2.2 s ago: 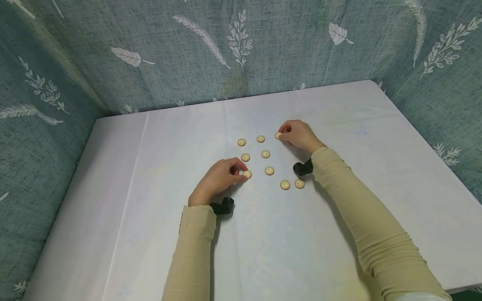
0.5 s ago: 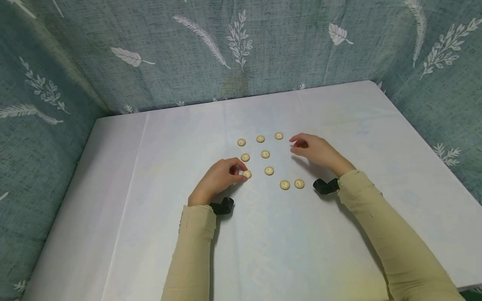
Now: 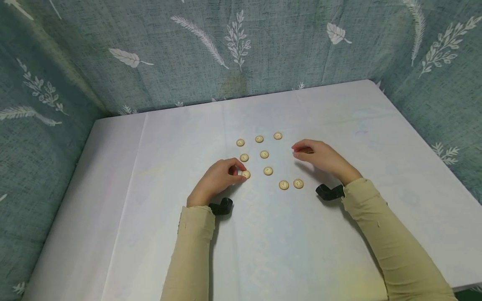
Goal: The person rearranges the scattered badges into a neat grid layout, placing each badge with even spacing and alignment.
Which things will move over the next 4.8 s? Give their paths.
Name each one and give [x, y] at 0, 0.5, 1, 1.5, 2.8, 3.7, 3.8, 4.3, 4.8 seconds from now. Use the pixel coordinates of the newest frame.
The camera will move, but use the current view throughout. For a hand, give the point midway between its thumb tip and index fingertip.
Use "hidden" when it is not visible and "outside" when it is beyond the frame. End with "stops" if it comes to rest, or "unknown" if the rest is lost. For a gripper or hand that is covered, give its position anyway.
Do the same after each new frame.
round cream badge: [284, 185] [284, 185] [284, 185] [283, 185] [284, 179] [285, 172] [286, 171] [289, 167] [290, 162]
right hand: [286, 152] [285, 157] [277, 171] [275, 185] [276, 180] [278, 171] [279, 170] [282, 166] [282, 161]

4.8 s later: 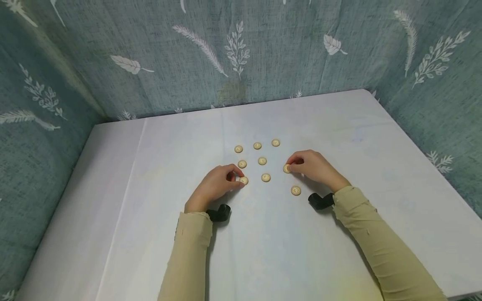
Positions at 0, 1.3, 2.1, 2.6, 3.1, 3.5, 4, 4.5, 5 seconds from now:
round cream badge: [288, 168] [282, 160] stops
right hand: [280, 167] [276, 158] stops

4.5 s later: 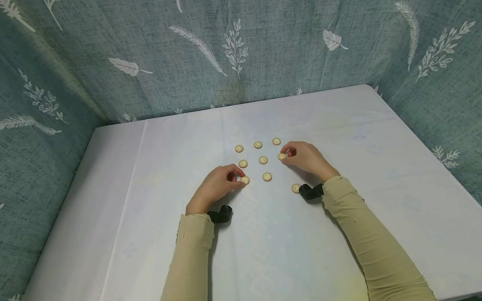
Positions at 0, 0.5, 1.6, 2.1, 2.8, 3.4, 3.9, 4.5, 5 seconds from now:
right hand: [276, 158] [276, 157] [275, 157] [275, 156] [278, 163] [285, 175] [286, 177] [287, 184] [288, 187]

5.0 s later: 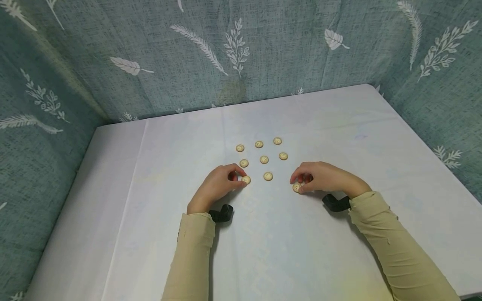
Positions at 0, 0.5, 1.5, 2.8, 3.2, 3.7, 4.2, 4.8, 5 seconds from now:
round cream badge: [297, 187] [297, 186] [298, 183] [296, 180] [294, 177] [291, 176] [290, 173] stops
right hand: [289, 187] [290, 188] [290, 184] [289, 179] [288, 176] [285, 174] [285, 172] stops

